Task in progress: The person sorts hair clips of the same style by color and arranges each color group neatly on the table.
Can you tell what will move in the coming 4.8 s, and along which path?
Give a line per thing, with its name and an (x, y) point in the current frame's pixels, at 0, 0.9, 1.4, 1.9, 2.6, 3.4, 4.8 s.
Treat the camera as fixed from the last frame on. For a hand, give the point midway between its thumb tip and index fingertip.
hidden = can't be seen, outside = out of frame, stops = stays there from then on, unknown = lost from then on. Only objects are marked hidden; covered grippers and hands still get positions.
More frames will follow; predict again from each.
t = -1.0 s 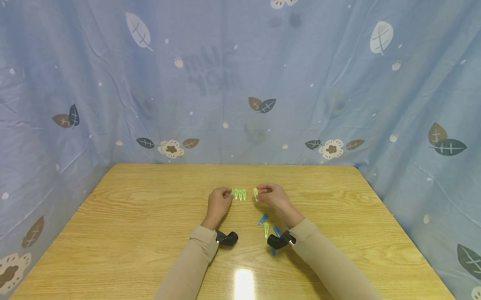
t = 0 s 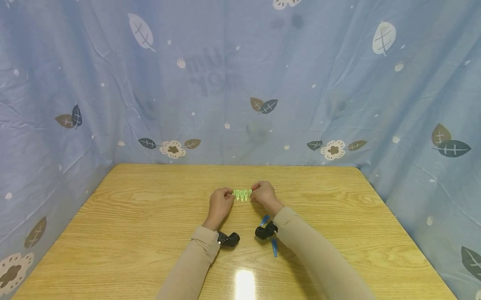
right hand: (252, 194) (252, 195) (253, 194) (259, 203) (269, 222) (270, 229) (272, 227)

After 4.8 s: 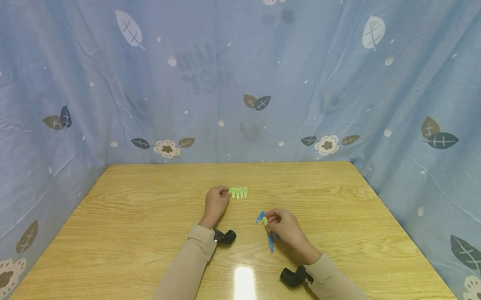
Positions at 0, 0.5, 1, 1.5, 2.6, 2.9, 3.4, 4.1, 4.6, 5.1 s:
light green snap hair clip: (265, 224) (267, 221) (265, 215) (257, 196) (250, 192) stops
left hand: (231, 193) (231, 193) (231, 193) (231, 193) (230, 193) (231, 193) (230, 193) (238, 191) (261, 206) (267, 213)
right hand: (268, 223) (269, 221) (267, 214) (259, 196) (252, 191) (252, 191) (255, 190) (270, 198) (294, 211) (305, 225)

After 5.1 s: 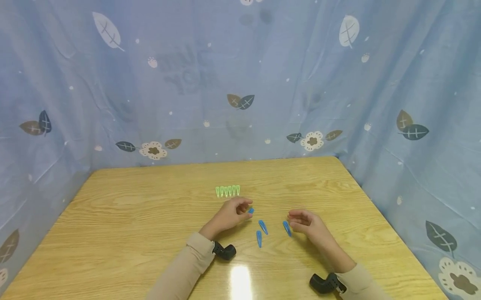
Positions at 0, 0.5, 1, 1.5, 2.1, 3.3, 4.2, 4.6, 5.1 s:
blue snap hair clip: (250, 212) (251, 212) (251, 211) (250, 211) (249, 208) (218, 204) stops
blue snap hair clip: (287, 227) (286, 227) (286, 226) (286, 226) (286, 226) (287, 226) (287, 226) (283, 224) (263, 217)
left hand: (254, 210) (253, 212) (253, 213) (252, 212) (251, 209) (218, 202) stops
right hand: (291, 219) (289, 225) (287, 228) (287, 228) (288, 228) (289, 228) (289, 228) (285, 224) (264, 216)

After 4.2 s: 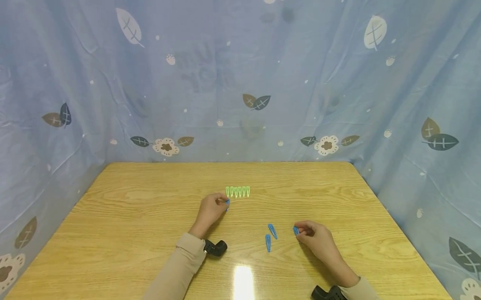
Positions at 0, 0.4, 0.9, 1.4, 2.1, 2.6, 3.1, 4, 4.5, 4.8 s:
blue snap hair clip: (296, 231) (292, 229) (272, 220) (249, 208) (233, 205) stops
right hand: (298, 233) (295, 229) (273, 219) (250, 208) (234, 204) (234, 204) (235, 204) (252, 209) (270, 219) (274, 224)

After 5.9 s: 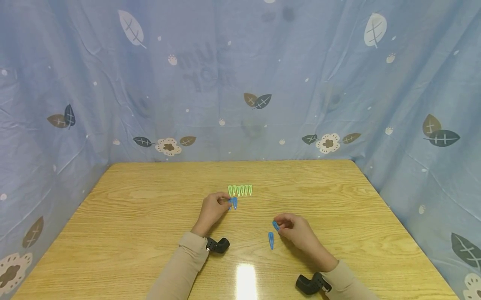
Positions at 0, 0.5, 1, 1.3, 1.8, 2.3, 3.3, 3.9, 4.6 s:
blue snap hair clip: (276, 226) (276, 224) (270, 219) (260, 213) (244, 204) (240, 202) stops
right hand: (279, 227) (279, 224) (272, 218) (261, 212) (246, 204) (243, 203) (243, 203) (250, 205) (266, 223)

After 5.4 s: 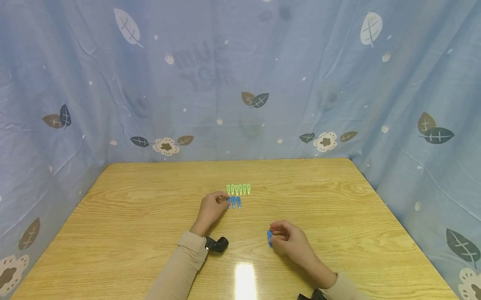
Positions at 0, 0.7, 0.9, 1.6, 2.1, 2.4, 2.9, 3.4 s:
blue snap hair clip: (269, 238) (269, 234) (269, 234) (267, 230) (263, 222) (255, 213) (246, 203) (244, 201)
right hand: (271, 235) (270, 237) (270, 237) (269, 231) (265, 221) (257, 212) (248, 203) (246, 201)

